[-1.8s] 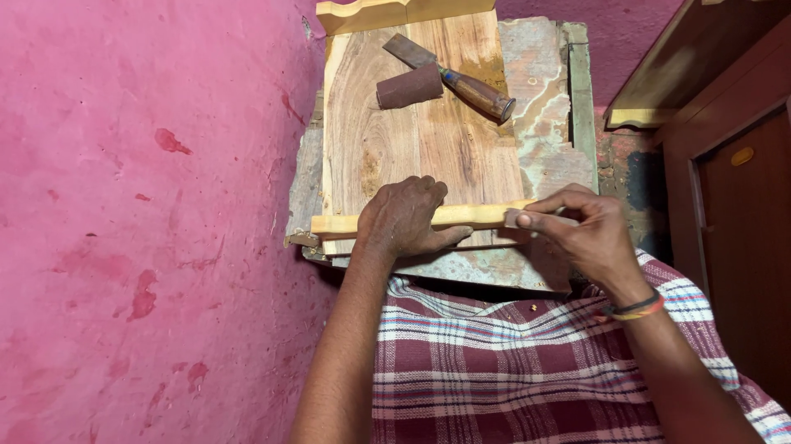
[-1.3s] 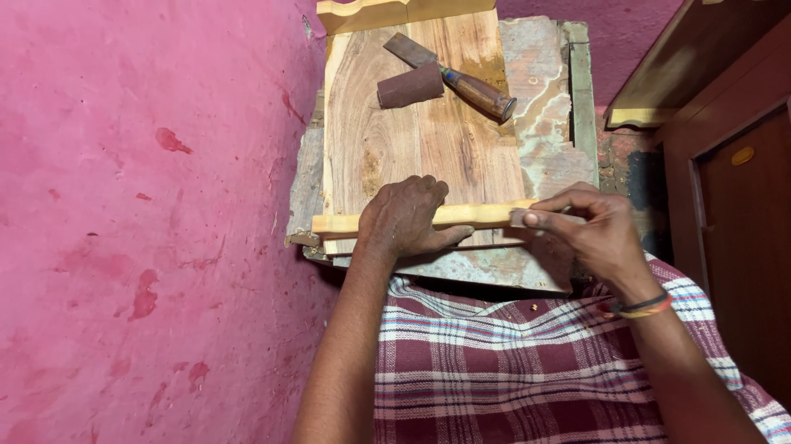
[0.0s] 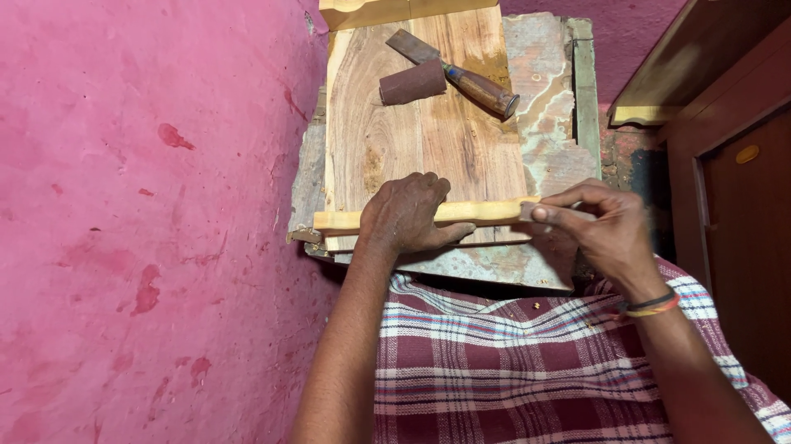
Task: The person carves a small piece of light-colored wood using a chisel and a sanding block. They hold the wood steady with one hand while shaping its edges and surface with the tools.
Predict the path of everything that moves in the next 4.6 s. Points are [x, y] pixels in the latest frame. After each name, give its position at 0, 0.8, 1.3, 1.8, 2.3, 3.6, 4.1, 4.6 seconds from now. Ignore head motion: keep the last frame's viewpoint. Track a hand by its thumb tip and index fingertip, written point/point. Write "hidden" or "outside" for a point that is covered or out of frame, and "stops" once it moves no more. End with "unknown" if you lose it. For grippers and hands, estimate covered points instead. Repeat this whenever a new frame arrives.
flat folded brown sandpaper strip: [549, 213] [533, 220] [563, 213] [561, 213] [561, 208] [560, 214] [529, 218] [538, 216]
right hand: [543, 211]/[546, 210] [527, 222]/[532, 215] [562, 211]/[561, 205] [558, 213]/[559, 205] [559, 214]/[563, 198] [559, 213]/[563, 208] [525, 220]/[530, 213] [535, 213]/[540, 207]

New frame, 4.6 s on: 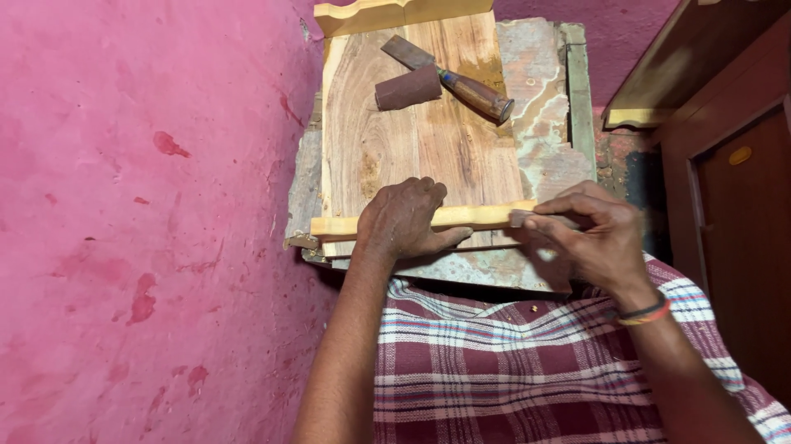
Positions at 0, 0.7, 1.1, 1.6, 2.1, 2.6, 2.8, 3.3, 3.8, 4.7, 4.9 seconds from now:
flat folded brown sandpaper strip: [539, 221] [533, 223] [580, 203] [566, 211] [550, 206] [543, 213] [540, 204] stops
right hand: [535, 217]/[540, 211] [530, 221]/[533, 218] [577, 203]/[582, 194] [567, 213]/[569, 206] [556, 203]/[555, 194] [550, 215]/[547, 207] [547, 205]/[544, 200] stops

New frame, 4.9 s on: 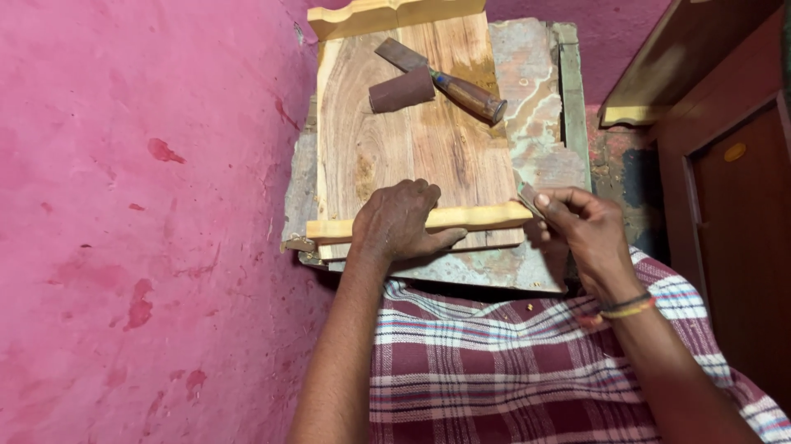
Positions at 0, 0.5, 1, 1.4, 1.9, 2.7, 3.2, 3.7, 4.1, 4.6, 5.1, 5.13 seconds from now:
right hand: [543, 204]/[537, 202] [544, 195]/[537, 196] [543, 200]/[538, 199] [546, 201]/[543, 196] [545, 201]/[542, 197] [544, 202]/[543, 196] [545, 198]/[540, 199] [545, 202]/[543, 200] [544, 208]/[544, 210] [543, 197]/[540, 199] [555, 199]/[547, 187] [552, 200]/[543, 189]

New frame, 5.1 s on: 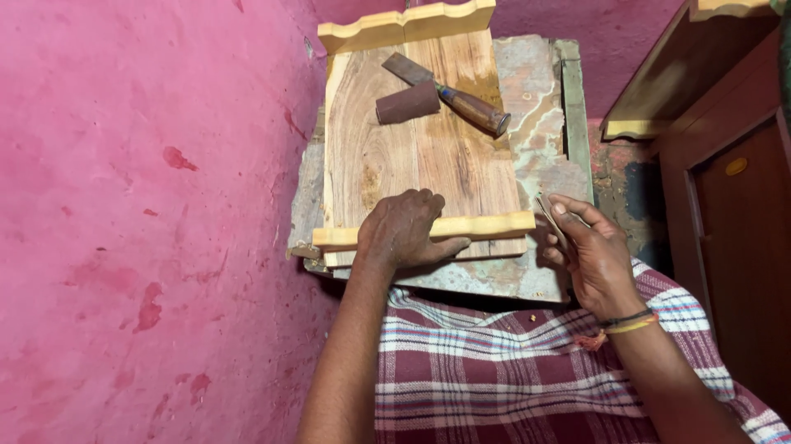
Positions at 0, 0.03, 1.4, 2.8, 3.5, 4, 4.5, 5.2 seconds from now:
flat folded brown sandpaper strip: [551, 221] [551, 222] [545, 246] [544, 229] [545, 229] [546, 236] [553, 221] [544, 237]
right hand: [558, 211]/[551, 199] [556, 212]/[547, 201] [546, 235]/[549, 220] [546, 217]/[546, 202] [550, 218]/[549, 204] [547, 222]/[549, 208] [556, 202]/[547, 192] [548, 217]/[536, 216]

